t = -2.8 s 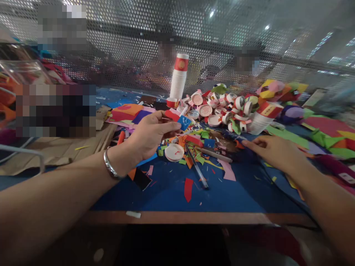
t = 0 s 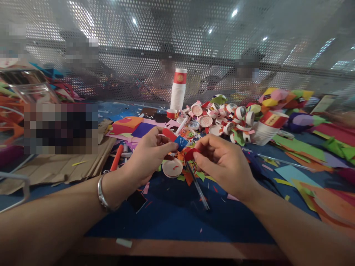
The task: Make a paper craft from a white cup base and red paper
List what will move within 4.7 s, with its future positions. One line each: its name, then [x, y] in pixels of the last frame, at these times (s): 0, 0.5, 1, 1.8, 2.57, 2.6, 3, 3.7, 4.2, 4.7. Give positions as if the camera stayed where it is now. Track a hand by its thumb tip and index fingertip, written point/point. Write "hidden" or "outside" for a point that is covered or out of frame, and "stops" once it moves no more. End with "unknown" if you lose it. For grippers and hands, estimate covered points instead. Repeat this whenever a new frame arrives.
red and blue paper piece: [175, 139] [179, 142] [183, 142] [190, 144] [190, 144] [190, 144] [189, 143] [189, 143] [188, 143] [184, 137]
red paper strip: [190, 154] [191, 155] [188, 159] [191, 165] [191, 166] [191, 166] [193, 165] [195, 165] [196, 163] [191, 155]
left hand: [180, 144]/[173, 139] [184, 149]/[177, 134] [185, 151]/[180, 136] [190, 152]/[185, 136] [192, 154]/[185, 135] [192, 154]/[184, 135] [191, 153]/[182, 136] [192, 152]/[181, 139] [192, 151]/[177, 142] [187, 144]/[174, 138]
right hand: [192, 156]/[196, 156] [189, 156]/[191, 146] [187, 161]/[188, 142] [183, 166]/[189, 161] [185, 161]/[192, 162] [185, 160]/[193, 162] [185, 158]/[196, 162] [185, 157]/[195, 160] [185, 157]/[194, 158] [190, 148]/[191, 146]

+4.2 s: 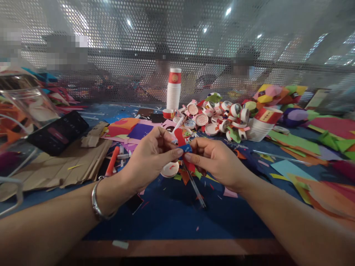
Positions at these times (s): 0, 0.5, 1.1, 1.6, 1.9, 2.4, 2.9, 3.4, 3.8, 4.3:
red and blue paper piece: [182, 143] [178, 137] [174, 134] [173, 140] [173, 141] [179, 141] [183, 139] [181, 138] [177, 141] [175, 141]
red paper strip: [190, 163] [185, 154] [183, 151] [189, 151] [190, 150] [194, 149] [197, 146] [197, 146] [192, 148] [188, 149]
white paper cup base: [170, 168] [170, 168] [170, 168] [170, 168] [170, 168] [170, 164] [171, 155] [172, 144] [177, 144] [175, 144]
left hand: [186, 151]/[171, 142] [181, 144]/[168, 139] [178, 139]/[172, 139] [184, 148]/[181, 144] [174, 149]/[173, 139] [171, 177]/[169, 159] [153, 130]/[169, 121] [182, 154]/[171, 133] [188, 157]/[175, 133] [180, 144]/[174, 131]
right hand: [179, 157]/[188, 158] [184, 148]/[185, 145] [199, 136]/[195, 137] [188, 146]/[186, 146] [192, 143]/[193, 139] [195, 141]/[196, 138] [201, 133]/[204, 131] [196, 137]/[199, 134] [193, 142]/[194, 139] [189, 145]/[192, 139]

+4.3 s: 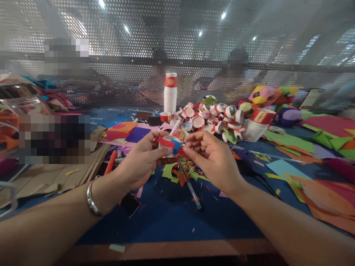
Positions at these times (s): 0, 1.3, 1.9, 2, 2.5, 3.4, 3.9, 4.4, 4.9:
red and blue paper piece: [171, 144] [171, 145] [170, 142] [170, 142] [170, 142] [174, 139] [163, 133] [160, 133] [165, 135]
red paper strip: [183, 151] [180, 154] [179, 151] [179, 151] [179, 152] [182, 149] [173, 144] [170, 149] [172, 149]
white paper cup base: [170, 148] [171, 148] [169, 147] [169, 147] [169, 147] [159, 166] stops
small dark metal scissors: [203, 167] [203, 167] [203, 167] [203, 167] [203, 167] [203, 167] [203, 167] [208, 166] [216, 168]
left hand: [175, 147]/[170, 135] [176, 147]/[172, 141] [175, 144]/[170, 143] [176, 144]/[169, 143] [176, 144]/[170, 141] [174, 139]/[169, 145] [170, 137]/[160, 141] [165, 137]/[158, 139] [167, 141]/[160, 142]
right hand: [184, 148]/[187, 142] [181, 153]/[183, 145] [179, 154]/[182, 145] [180, 153]/[183, 144] [179, 154]/[182, 144] [184, 151]/[186, 142] [191, 143]/[191, 142] [213, 162]/[213, 164] [226, 168]/[220, 168]

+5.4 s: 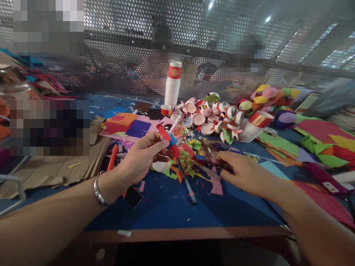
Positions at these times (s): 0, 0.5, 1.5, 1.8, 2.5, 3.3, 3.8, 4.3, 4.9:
red and blue paper piece: [168, 136] [169, 138] [174, 144] [179, 152] [168, 138] [170, 142] [170, 143] stops
red paper strip: [176, 151] [177, 151] [181, 160] [185, 166] [179, 151] [184, 152] [184, 153] [184, 154] [185, 155]
small dark metal scissors: [210, 167] [207, 163] [198, 150] [209, 144] [202, 153] [194, 158] [194, 159] stops
left hand: [171, 142]/[164, 142] [171, 144]/[165, 144] [177, 151]/[176, 149] [183, 156]/[180, 155] [172, 143]/[168, 145] [177, 147]/[172, 146] [176, 147]/[174, 147] [177, 148]/[176, 146] [180, 149]/[179, 149]
right hand: [222, 170]/[218, 168] [216, 166]/[213, 163] [206, 168]/[208, 160] [209, 160]/[204, 149] [206, 148]/[204, 158] [194, 158]/[199, 167] [195, 158]/[201, 169] [195, 158]/[202, 170] [195, 159]/[203, 171]

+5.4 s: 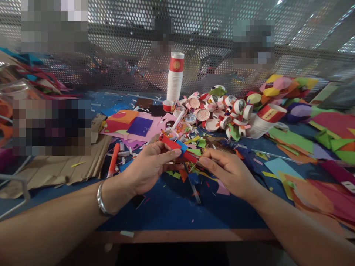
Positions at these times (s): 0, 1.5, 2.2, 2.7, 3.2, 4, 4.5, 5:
red and blue paper piece: [175, 145] [180, 145] [183, 152] [183, 154] [181, 154] [184, 157] [183, 157] [175, 143]
red paper strip: [189, 156] [178, 163] [178, 169] [177, 168] [176, 167] [180, 173] [181, 173] [176, 160]
small dark metal scissors: [196, 161] [195, 161] [193, 164] [194, 168] [192, 168] [193, 170] [194, 171] [195, 164]
left hand: [183, 149]/[182, 149] [182, 152]/[178, 150] [185, 159]/[180, 157] [184, 160]/[182, 160] [183, 160]/[178, 159] [189, 167]/[179, 162] [188, 166]/[180, 163] [178, 149]/[172, 149]
right hand: [199, 158]/[208, 171] [197, 164]/[205, 175] [195, 166]/[204, 176] [194, 169]/[203, 177] [194, 171]/[201, 178] [193, 173]/[199, 179] [193, 174]/[200, 180] [196, 168]/[205, 172]

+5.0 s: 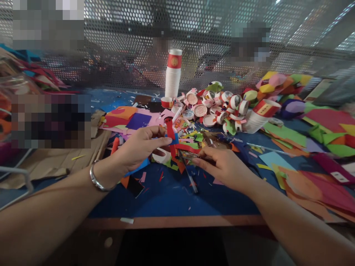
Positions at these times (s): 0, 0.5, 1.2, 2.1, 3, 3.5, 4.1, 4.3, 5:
red and blue paper piece: [172, 134] [174, 138] [177, 136] [174, 140] [176, 140] [177, 140] [177, 140] [176, 140] [179, 135]
red paper strip: [173, 151] [179, 155] [180, 150] [181, 153] [183, 153] [182, 154] [183, 154] [182, 153] [187, 150]
white paper cup base: [161, 156] [161, 156] [160, 156] [179, 145] [177, 145] [178, 146] [178, 146] [178, 145] [175, 145]
small dark metal scissors: [192, 156] [198, 160] hidden hidden hidden hidden hidden hidden hidden
left hand: [175, 141]/[169, 141] [177, 145]/[170, 145] [162, 161]/[163, 139] [183, 154]/[173, 136] [180, 138]/[175, 142] [183, 140]/[177, 142] [181, 140]/[180, 141] [181, 138]/[179, 137] [182, 143]/[179, 136]
right hand: [193, 159]/[201, 164] [199, 166]/[209, 166] [185, 151]/[191, 160] [182, 155]/[189, 167] [184, 155]/[191, 166] [184, 155]/[193, 169] [184, 155]/[193, 168] [183, 155]/[189, 165] [190, 155]/[192, 161]

